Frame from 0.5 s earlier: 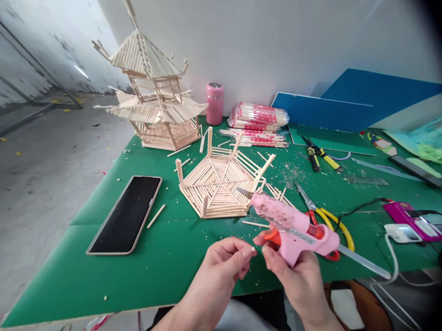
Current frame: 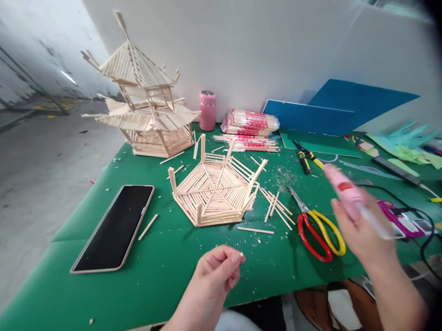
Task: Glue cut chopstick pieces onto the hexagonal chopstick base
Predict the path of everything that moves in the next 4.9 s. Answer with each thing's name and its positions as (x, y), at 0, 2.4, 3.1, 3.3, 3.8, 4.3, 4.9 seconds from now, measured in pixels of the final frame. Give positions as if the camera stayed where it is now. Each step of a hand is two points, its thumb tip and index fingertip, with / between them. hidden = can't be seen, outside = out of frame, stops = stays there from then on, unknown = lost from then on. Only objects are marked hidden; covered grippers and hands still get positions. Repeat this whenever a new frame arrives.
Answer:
scissors with red and yellow handles: (308, 215) hidden (247, 274) (246, 274) (249, 279) stops
tiny cut chopstick piece: (242, 255) (218, 245) (216, 248) (215, 249) (216, 254) (218, 259) (217, 261)
left hand: (228, 255)/(227, 266) (206, 248)/(207, 255) (201, 252)/(202, 253) (199, 252)/(202, 252) (205, 259)/(206, 262) (202, 266)/(208, 263) (202, 264)/(207, 263)

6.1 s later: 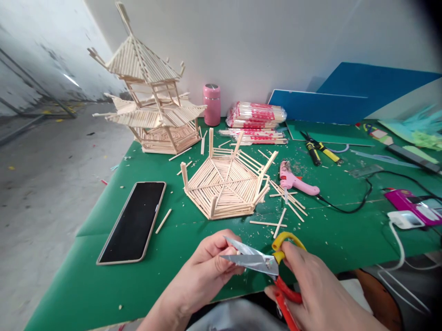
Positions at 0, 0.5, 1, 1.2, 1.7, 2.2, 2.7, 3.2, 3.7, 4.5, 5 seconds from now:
scissors with red and yellow handles: (273, 266) (271, 265) (272, 263) (273, 258) (273, 262) (274, 263) (274, 261) (274, 260) (277, 256) (338, 232) (334, 221)
tiny cut chopstick piece: (238, 252) (237, 253) (238, 254) (243, 252) (239, 247) (240, 251) (242, 250) (243, 250) (253, 262) (256, 246) (263, 248)
left hand: (223, 255)/(224, 260) (221, 258)/(224, 259) (223, 254)/(225, 260) (225, 252)/(227, 262) (224, 252)/(228, 248) (226, 255)/(230, 258) (228, 257)/(230, 258) (228, 255)/(229, 257) (237, 261)/(237, 268) (243, 248)/(239, 254) (244, 252)/(248, 260)
right hand: (264, 283)/(267, 267) (262, 283)/(261, 260) (268, 276)/(265, 264) (261, 275)/(263, 260) (265, 282)/(268, 261) (264, 276)/(263, 257) (263, 279)/(267, 259) (262, 282)/(265, 258) (263, 267)/(269, 260) (324, 246)/(334, 235) (274, 244)/(267, 238)

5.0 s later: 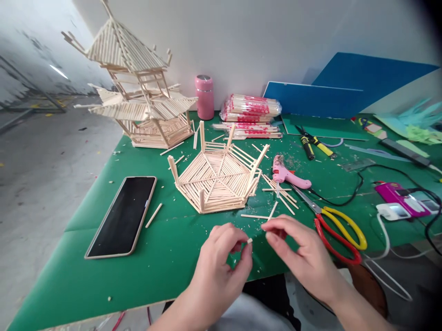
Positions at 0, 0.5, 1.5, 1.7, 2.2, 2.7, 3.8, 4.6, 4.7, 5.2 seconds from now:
pink hot glue gun: (285, 175) (285, 175) (284, 174) (281, 172) (285, 189) (292, 220) (286, 224) (286, 224) (286, 224) (293, 211)
tiny cut chopstick piece: (249, 241) (245, 243) (211, 229) (208, 222) (212, 225) (215, 224) (218, 228) (219, 228) stops
left hand: (231, 245)/(235, 252) (227, 253)/(235, 253) (195, 236)/(198, 238) (192, 231)/(194, 234) (198, 233)/(198, 236) (203, 230)/(203, 232) (205, 234)/(205, 235) (206, 234)/(206, 236) stops
right hand: (261, 237)/(255, 231) (235, 242)/(238, 255) (283, 183)/(282, 174) (279, 183)/(277, 176) unknown

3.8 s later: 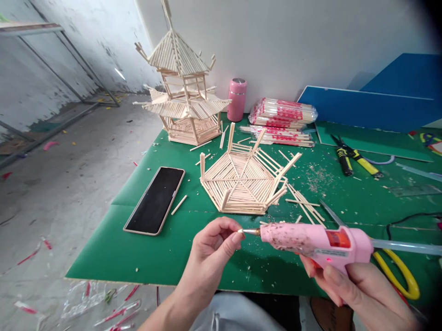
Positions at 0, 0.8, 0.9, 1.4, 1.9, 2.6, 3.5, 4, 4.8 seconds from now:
pink hot glue gun: (318, 245) (318, 245) (317, 245) (328, 232) (336, 213) (343, 192) stops
tiny cut chopstick piece: (240, 232) (241, 232) (241, 232) (243, 231) (237, 228) (227, 218) (221, 212) stops
left hand: (226, 234)/(226, 236) (228, 235)/(227, 237) (227, 235)/(226, 237) (230, 235)/(227, 239) (224, 234)/(222, 238) (213, 224)/(213, 224) (208, 219)/(209, 217) stops
right hand: (309, 270)/(296, 269) (310, 268)/(295, 269) (310, 268)/(295, 269) (314, 258)/(291, 252) unknown

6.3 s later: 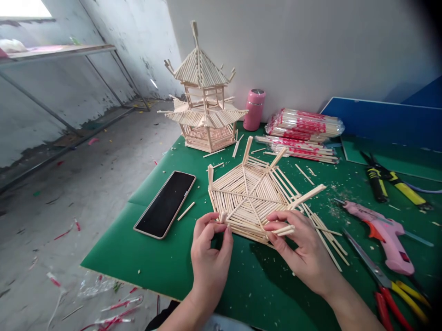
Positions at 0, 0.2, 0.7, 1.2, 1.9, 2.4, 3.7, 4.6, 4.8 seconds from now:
hexagonal chopstick base: (247, 196) (247, 195) (247, 196) (247, 197) (255, 200) (256, 198) (254, 202) stops
left hand: (213, 230)/(214, 234) (213, 229)/(214, 233) (214, 229)/(213, 232) (212, 234)/(207, 231) (228, 232)/(230, 226) (229, 229)/(226, 233) stops
right hand: (259, 236)/(253, 234) (259, 236)/(253, 234) (258, 237)/(253, 232) (258, 236)/(253, 232) (296, 247)/(307, 226) (248, 269)/(243, 258) (241, 264)/(237, 256) (240, 262)/(235, 254) (239, 260)/(233, 254)

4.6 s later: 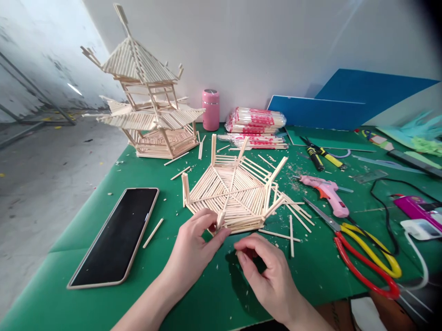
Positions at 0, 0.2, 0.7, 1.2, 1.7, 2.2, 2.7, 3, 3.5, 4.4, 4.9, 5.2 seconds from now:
right hand: (229, 259)/(222, 253) (228, 257)/(220, 253) (227, 228)/(211, 212) (223, 227)/(210, 206) stops

